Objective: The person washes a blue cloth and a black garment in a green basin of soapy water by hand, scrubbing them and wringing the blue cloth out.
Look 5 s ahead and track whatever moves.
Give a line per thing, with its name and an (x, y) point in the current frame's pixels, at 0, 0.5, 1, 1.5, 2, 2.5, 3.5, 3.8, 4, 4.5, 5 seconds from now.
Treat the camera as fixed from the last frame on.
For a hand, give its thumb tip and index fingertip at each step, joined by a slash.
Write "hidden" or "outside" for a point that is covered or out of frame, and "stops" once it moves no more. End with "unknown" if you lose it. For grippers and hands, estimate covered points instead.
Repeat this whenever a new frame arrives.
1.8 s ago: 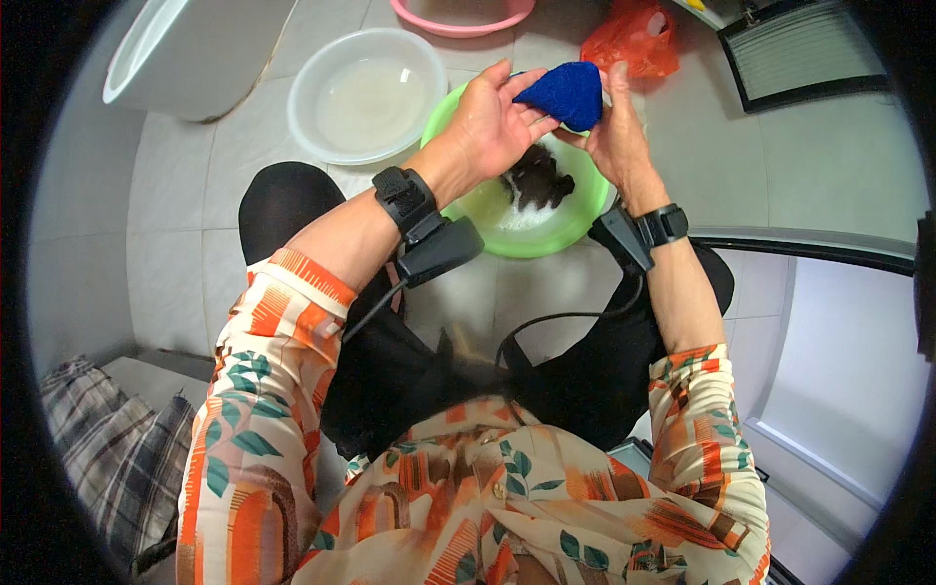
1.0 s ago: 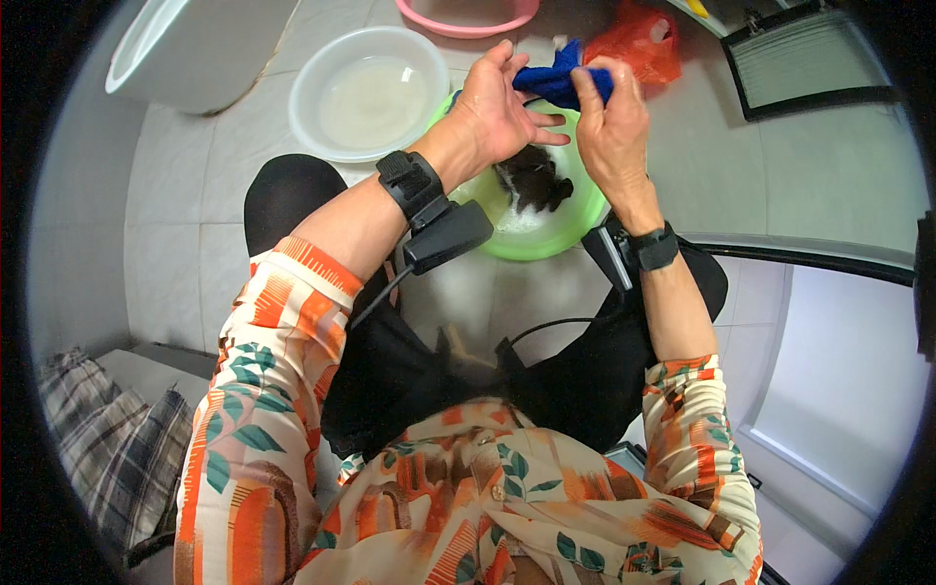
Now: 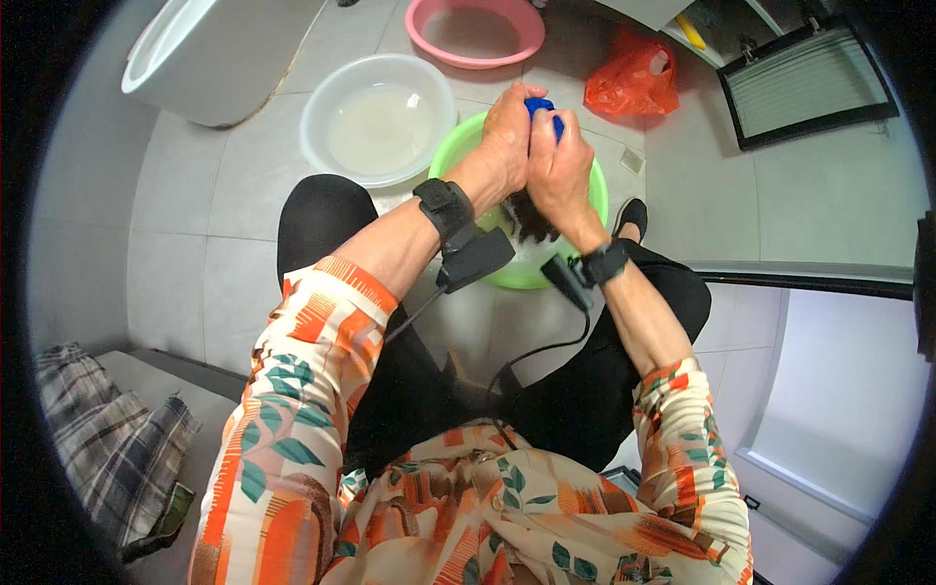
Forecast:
blue cloth: (543, 114) (570, 139) (570, 140) (567, 138) (558, 124) (576, 125) (573, 128) (598, 120) (605, 123) (618, 128) (577, 174)
left hand: (523, 86)/(539, 96) (541, 93)/(576, 110) (547, 91)/(581, 106) (543, 84)/(579, 102) (537, 81)/(577, 103) (552, 84)/(589, 109) (528, 78)/(572, 94) (547, 78)/(593, 98) (566, 78)/(601, 103) (588, 91)/(593, 109) (568, 94)/(567, 113)
right hand: (539, 117)/(542, 122) (594, 92)/(596, 104) (593, 102)/(600, 112) (592, 100)/(596, 108) (556, 117)/(566, 114) (557, 134)/(568, 123) (596, 115)/(629, 100) (584, 113)/(619, 100) (607, 102)/(626, 103) (662, 88)/(654, 87) (630, 108)/(624, 121)

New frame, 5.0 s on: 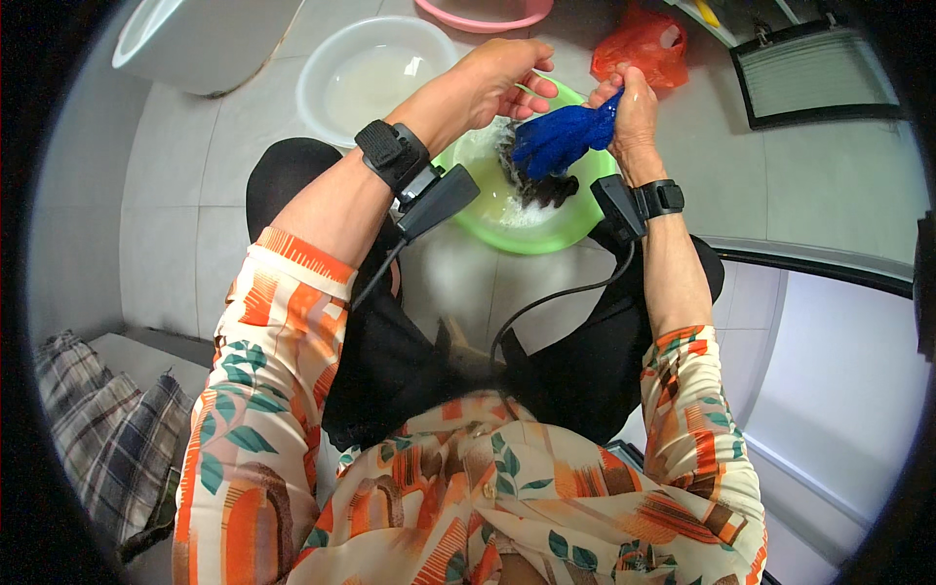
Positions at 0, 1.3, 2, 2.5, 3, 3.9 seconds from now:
blue cloth: (563, 137) (564, 90) (606, 91) (639, 105) (614, 119) (575, 99)
left hand: (550, 51)/(550, 71) (542, 20)/(567, 46) (560, 42)/(569, 62) (581, 66)/(587, 95) (595, 95)/(593, 116) outside/(524, 9)
right hand: (623, 68)/(616, 82) (637, 74)/(577, 93) (675, 76)/(662, 61) (689, 70)/(658, 53) (701, 72)/(679, 49) (646, 96)/(644, 74)

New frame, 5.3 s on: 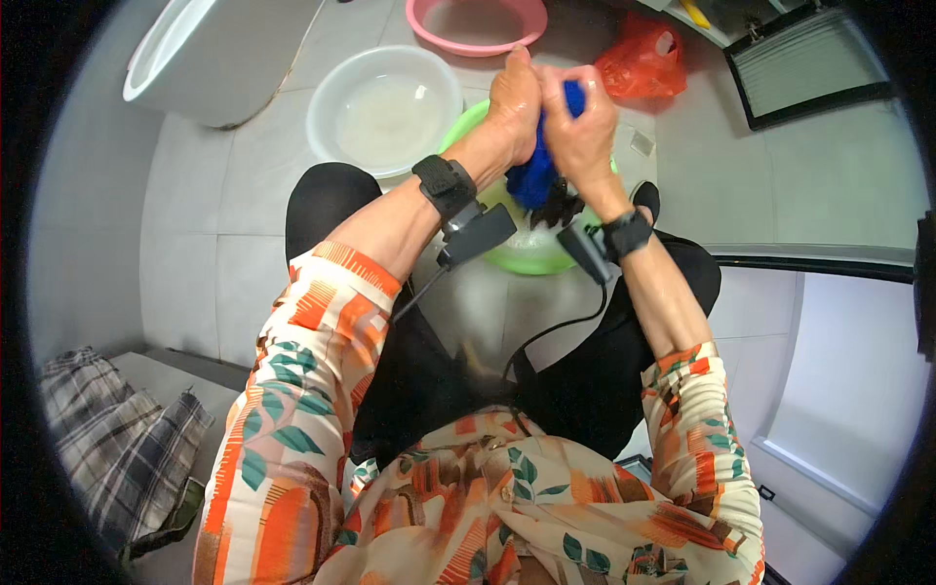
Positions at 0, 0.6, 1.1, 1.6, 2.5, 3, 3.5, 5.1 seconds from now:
blue cloth: (538, 158) (551, 150) (553, 164) (523, 134) (557, 156) (547, 151) (535, 179) (523, 102)
left hand: (520, 47)/(561, 70) (522, 61)/(558, 81) (534, 52)/(568, 77) (533, 47)/(556, 60) (543, 70)/(571, 90) (536, 55)/(565, 73) (533, 60)/(555, 75) (508, 34)/(522, 40)
right hand: (544, 82)/(559, 83) (564, 63)/(575, 72) (560, 71)/(568, 83) (512, 92)/(529, 89) (575, 72)/(576, 82) (574, 64)/(566, 75) (550, 82)/(554, 83) (571, 113)/(568, 92)

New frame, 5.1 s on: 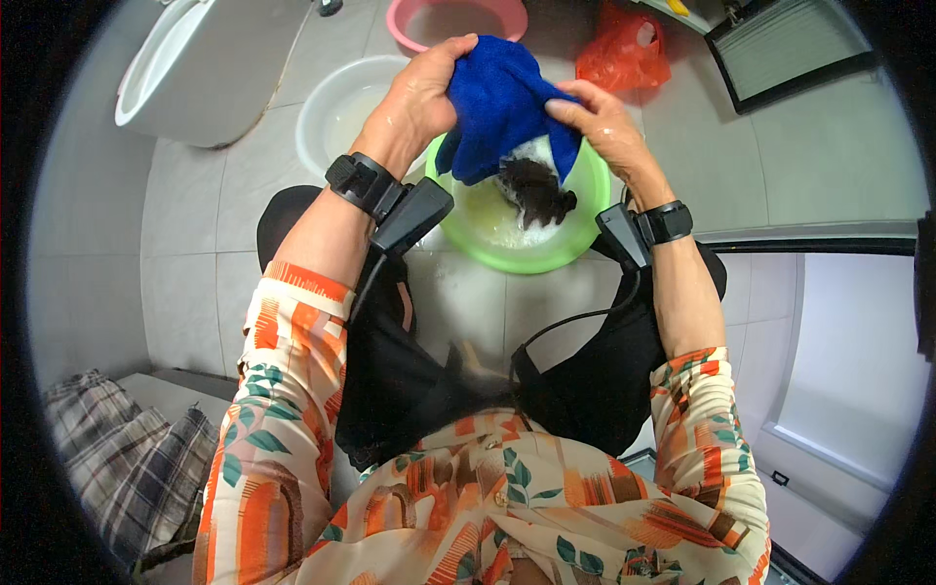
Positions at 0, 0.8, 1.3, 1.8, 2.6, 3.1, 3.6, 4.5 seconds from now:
blue cloth: (502, 102) (535, 100) (526, 130) (497, 186) (503, 175) (525, 137) (529, 134) (544, 116)
left hand: (480, 34)/(496, 39) (520, 37)/(533, 48) (522, 49)/(538, 65) (512, 70)/(517, 87) (513, 41)/(540, 64) (515, 44)/(546, 65) (515, 47)/(541, 71) (548, 36)/(565, 35)
right hand: (550, 109)/(548, 88) (589, 53)/(598, 37) (547, 50)/(555, 61) (497, 70)/(507, 80) (525, 80)/(525, 84) (549, 64)/(551, 72) (553, 56)/(554, 66) (518, 99)/(561, 36)

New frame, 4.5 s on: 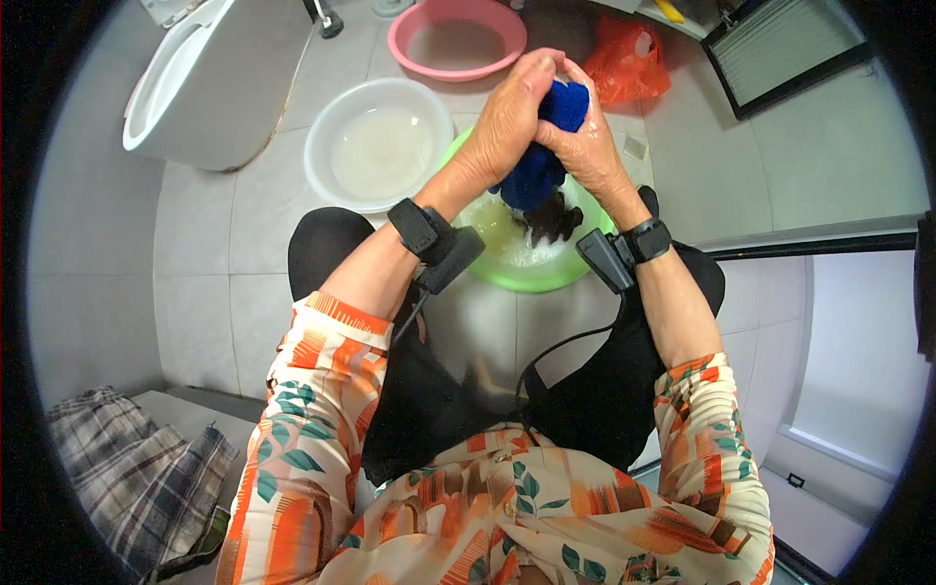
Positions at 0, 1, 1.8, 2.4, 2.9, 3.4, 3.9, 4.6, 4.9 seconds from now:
blue cloth: (547, 143) (552, 144) (557, 173) (546, 183) (546, 184) (549, 175) (542, 177) (544, 159) (539, 151)
left hand: (547, 66)/(563, 62) (514, 52)/(520, 48) (528, 59)/(526, 62) stops
right hand: (521, 129)/(559, 62) (565, 84)/(564, 57) (575, 92)/(572, 113) (555, 102)/(554, 127) (585, 71)/(557, 109) (582, 67)/(567, 96) (568, 75)/(557, 101) (590, 60)/(544, 84) (588, 82)/(563, 67)

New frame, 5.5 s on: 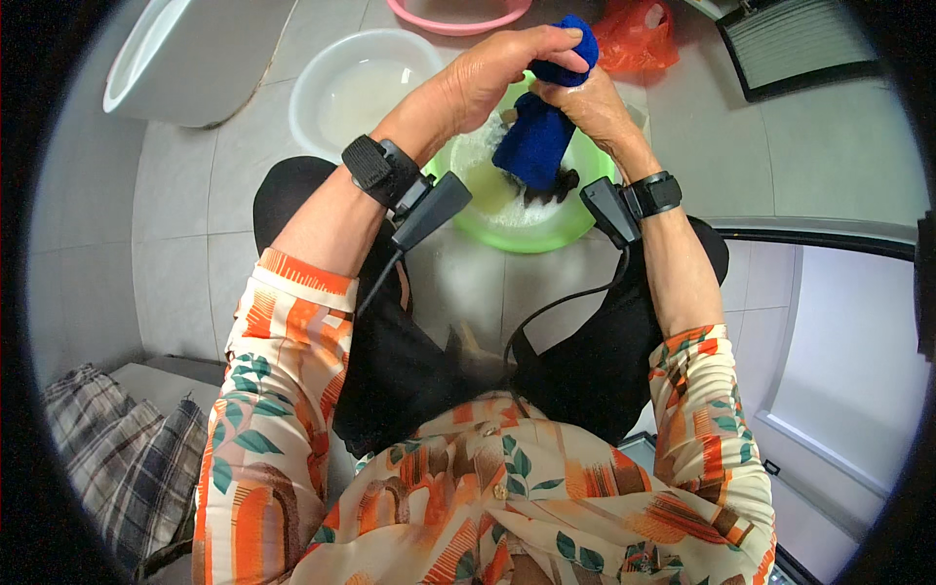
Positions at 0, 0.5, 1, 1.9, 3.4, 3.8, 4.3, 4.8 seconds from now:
blue cloth: (543, 123) (541, 131) (535, 134) (541, 112) (546, 65) (539, 57) (539, 62) (535, 71)
left hand: (563, 30)/(585, 55) (561, 41)/(574, 73) (577, 75)/(580, 98) outside outside outside outside outside
right hand: (533, 85)/(532, 64) (529, 72)/(531, 69) (529, 80)/(532, 74) (529, 88)/(527, 80) (515, 116)/(521, 109) (542, 115)/(535, 107) (570, 95)/(538, 78) (521, 123)/(519, 91)

